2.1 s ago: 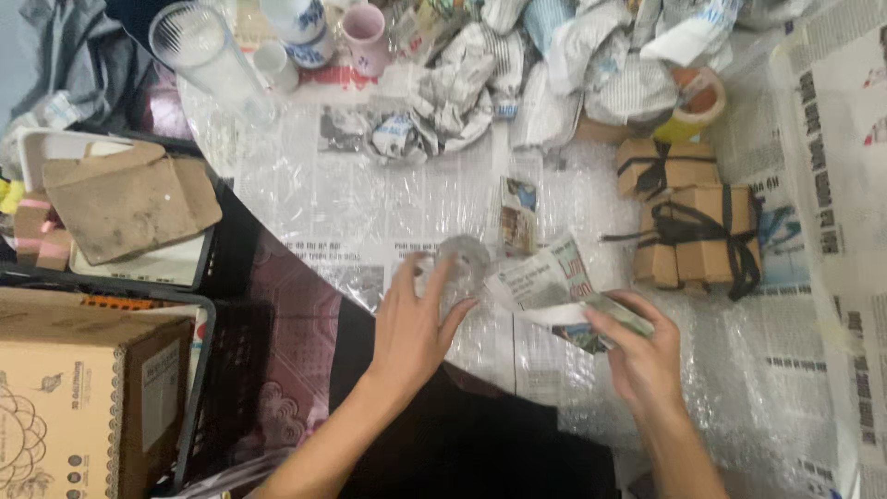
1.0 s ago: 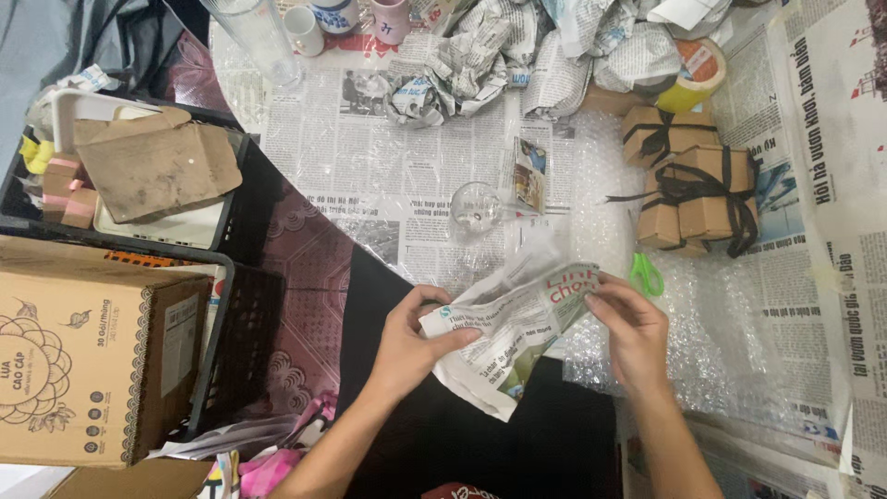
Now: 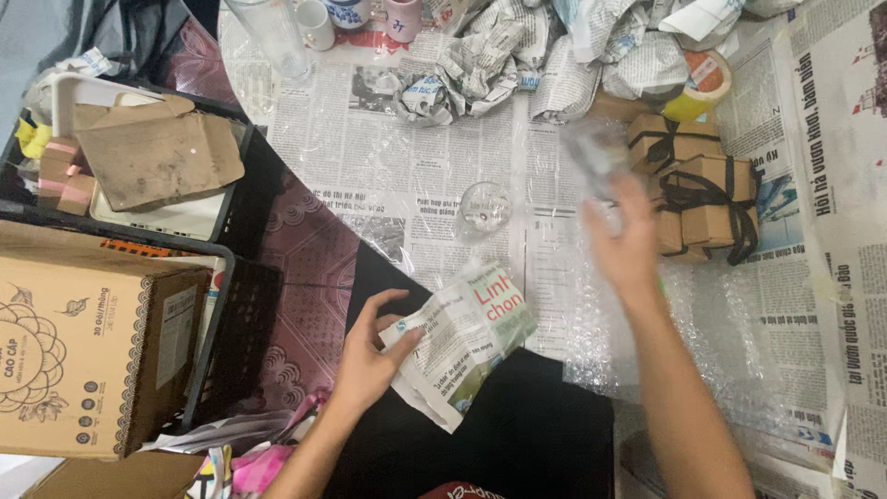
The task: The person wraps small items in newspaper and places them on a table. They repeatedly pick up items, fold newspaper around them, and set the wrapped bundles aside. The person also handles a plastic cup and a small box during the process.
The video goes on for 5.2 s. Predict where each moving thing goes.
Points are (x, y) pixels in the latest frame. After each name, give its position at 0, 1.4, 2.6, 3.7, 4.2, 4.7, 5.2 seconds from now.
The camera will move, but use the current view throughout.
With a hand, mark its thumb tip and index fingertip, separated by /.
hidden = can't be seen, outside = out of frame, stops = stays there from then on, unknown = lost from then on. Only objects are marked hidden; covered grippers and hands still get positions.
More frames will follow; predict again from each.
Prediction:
small clear glass: (484, 209) (484, 209) (484, 209) (446, 253) (480, 263) (507, 283) (508, 280)
newspaper sheet with red headline and green picture: (462, 340) (469, 340) (557, 280) (547, 240) (528, 233) stops
newspaper sheet with black and blue headlines: (596, 159) (713, 120) stops
left hand: (421, 332)/(406, 294) (426, 333)/(443, 282) (492, 269)/(437, 196) (440, 242)/(434, 219) (471, 267)/(449, 236) (498, 287)/(485, 257) (493, 311)/(469, 245)
right hand: (584, 207)/(604, 176) (499, 350)/(490, 301) (617, 330)/(625, 301) (533, 324)/(510, 321) (539, 321)/(552, 267) (524, 340)/(544, 286) (524, 314)/(533, 279)

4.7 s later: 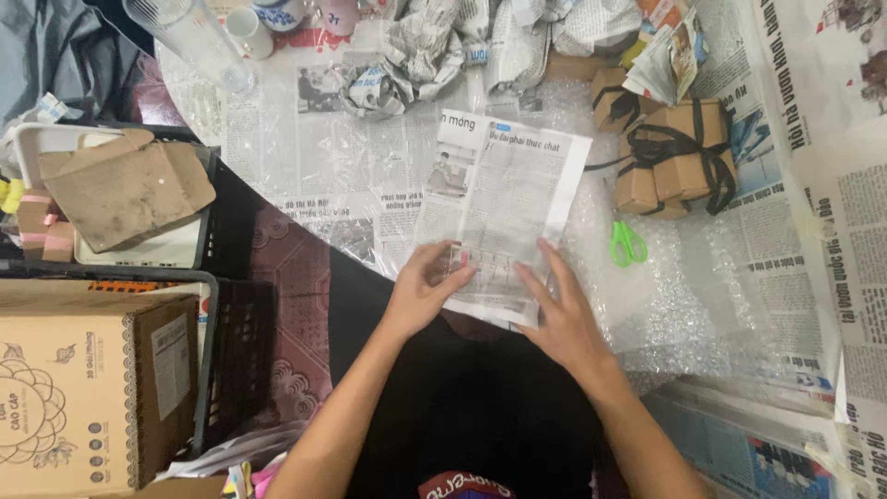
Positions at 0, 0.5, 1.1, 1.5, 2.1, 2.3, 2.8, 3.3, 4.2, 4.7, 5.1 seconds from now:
newspaper sheet with red headline and green picture: (503, 215) (496, 216) (505, 210) (511, 227) (487, 220) (489, 220) (497, 218) (503, 236) (508, 250) (510, 244) (501, 257)
left hand: (468, 274)/(455, 245) (467, 300)/(432, 236) (456, 299)/(392, 239) (459, 308)/(439, 248) (473, 298)/(398, 227) (474, 298)/(403, 233) (477, 296)/(433, 257) (481, 298)/(460, 246) (481, 282)/(437, 254) (475, 275)/(447, 240) (477, 270)/(455, 232)
right hand: (506, 323)/(514, 266) (501, 297)/(505, 260) (506, 293)/(510, 257) (506, 289)/(505, 258) (515, 247)/(507, 249) (515, 247)/(509, 246) (513, 249)/(535, 228) (512, 251)/(560, 207) (525, 241)/(522, 237) (518, 252)/(517, 237) (479, 295)/(499, 244)

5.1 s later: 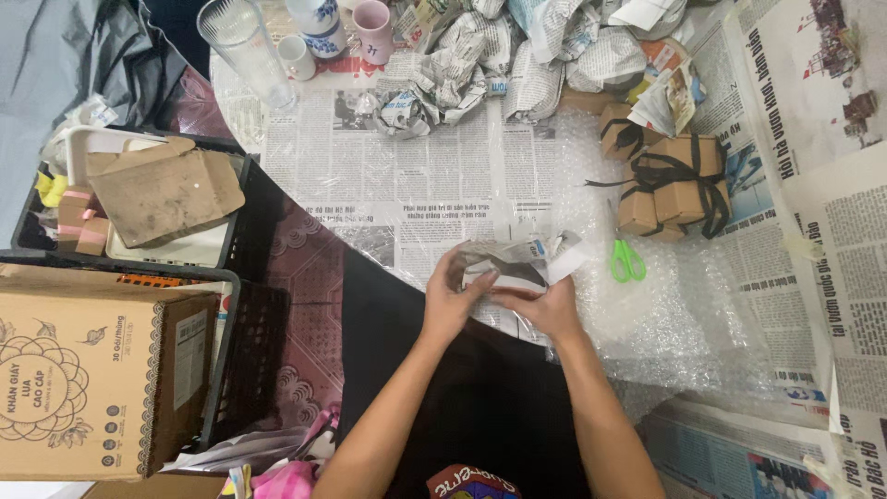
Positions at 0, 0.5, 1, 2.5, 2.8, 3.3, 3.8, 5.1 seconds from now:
newspaper sheet with red headline and green picture: (516, 266) (516, 258) (517, 258) (519, 264) (518, 263) (515, 266) (513, 268) (487, 282)
left hand: (492, 277)/(473, 242) (462, 262)/(461, 247) (465, 266)/(465, 228) (474, 272)/(472, 254) (460, 272)/(471, 247) (483, 267)/(482, 247) (486, 283)/(478, 258) (485, 281)/(481, 266)
right hand: (493, 300)/(514, 254) (496, 296)/(515, 261) (496, 300)/(515, 261) (505, 295)/(513, 266) (505, 294)/(513, 263) (512, 292)/(518, 265) (509, 292)/(515, 268) (496, 278)/(491, 264)

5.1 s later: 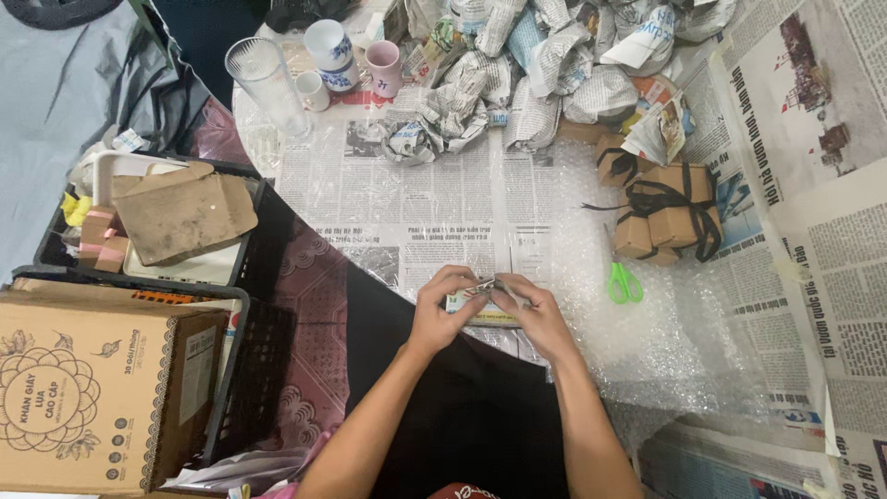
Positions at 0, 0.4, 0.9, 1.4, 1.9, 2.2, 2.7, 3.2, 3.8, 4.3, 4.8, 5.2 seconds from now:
newspaper sheet with red headline and green picture: (485, 302) (490, 303) (494, 303) (476, 289) (464, 285) (473, 292) (465, 286) (455, 288) (453, 287) (467, 308) stops
newspaper sheet with black and blue headlines: (656, 132) (656, 132) (656, 132) (656, 132) (656, 132) (656, 132) (656, 132) (663, 125) (568, 239) (520, 292) (517, 288) (511, 269)
left hand: (483, 300)/(479, 286) (480, 294)/(477, 289) (493, 309)/(486, 274) (493, 284)/(488, 268) (482, 275)/(453, 251) (493, 298)/(491, 267) (493, 299)/(472, 270) (476, 295)/(458, 269) (470, 292)/(461, 267) (473, 329)/(484, 290) stops
right hand: (494, 298)/(489, 285) (486, 339)/(491, 279) (514, 301)/(513, 286) (512, 281)/(492, 276) (481, 301)/(494, 277) (513, 293)/(492, 295) (526, 265)/(550, 230) (651, 158)/(671, 134) (590, 240)/(599, 233) (539, 272)/(543, 265) (519, 288)/(538, 278) (509, 300)/(515, 280)

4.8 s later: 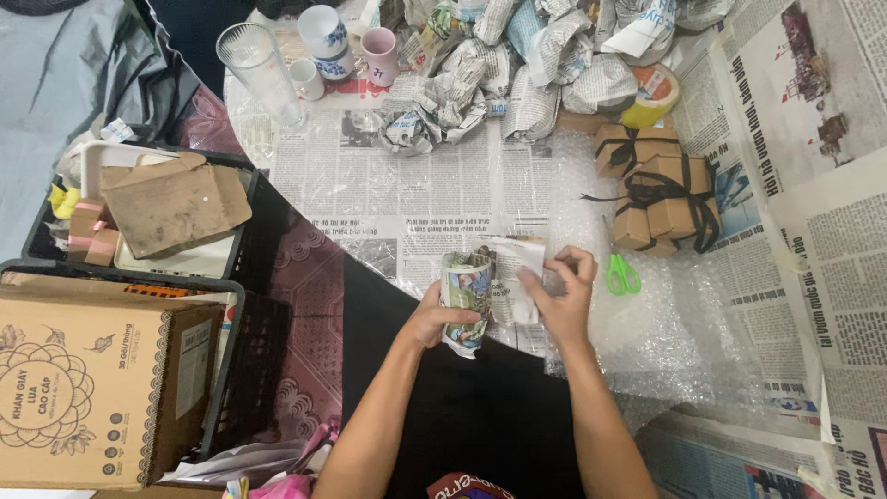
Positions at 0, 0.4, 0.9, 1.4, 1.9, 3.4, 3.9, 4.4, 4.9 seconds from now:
newspaper sheet with red headline and green picture: (466, 298) (462, 297) (463, 300) (445, 306) (439, 305) (452, 311) (452, 312) (450, 318) (445, 311)
newspaper sheet with black and blue headlines: (517, 277) (511, 258) (552, 253) (532, 256) (534, 259) (502, 246) (477, 250) (524, 232) (514, 227)
left hand: (474, 317)/(482, 282) (472, 314)/(480, 280) (475, 316)/(483, 275) (453, 326)/(468, 284) (442, 323)/(463, 282) (456, 330)/(469, 293) (457, 333)/(470, 295) (458, 339)/(468, 301) (457, 329)/(461, 296)
right hand: (517, 277)/(535, 267) (507, 289)/(513, 270) (557, 251)/(566, 242) (591, 258)/(582, 251) (583, 265)/(580, 252) (494, 296)/(497, 271) (506, 278)/(507, 268) (592, 160)/(604, 144) (505, 238)/(509, 211)

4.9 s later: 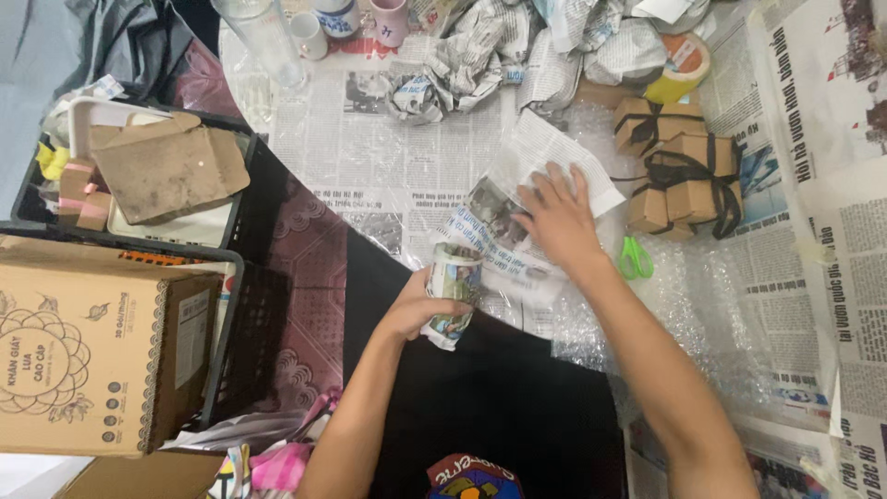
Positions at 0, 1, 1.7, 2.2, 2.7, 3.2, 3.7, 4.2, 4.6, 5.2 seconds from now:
newspaper sheet with red headline and green picture: (452, 292) (446, 253) (512, 261) (495, 262) (478, 259) (475, 261) (479, 260) (478, 264) (472, 261) (475, 257)
newspaper sheet with black and blue headlines: (531, 208) (501, 182) (503, 190) (503, 190) (503, 190) (496, 196) (500, 197) (491, 208) (493, 206) (513, 191)
left hand: (464, 312)/(468, 277) (462, 296)/(457, 227) (482, 281)/(504, 234) (480, 291)/(489, 232) (467, 285)/(473, 229) (444, 264)/(448, 249) (449, 259)/(446, 251) (437, 278)/(400, 248) (432, 264)/(432, 265) (453, 290)/(453, 282)
right hand: (516, 219)/(522, 190) (480, 284)/(478, 229) (489, 285)/(516, 224) (495, 277)/(507, 243) (464, 287)/(481, 228) (462, 285)/(482, 236) (462, 285)/(473, 236) (460, 287)/(468, 238) (460, 283)/(468, 236) (461, 280)/(469, 233)

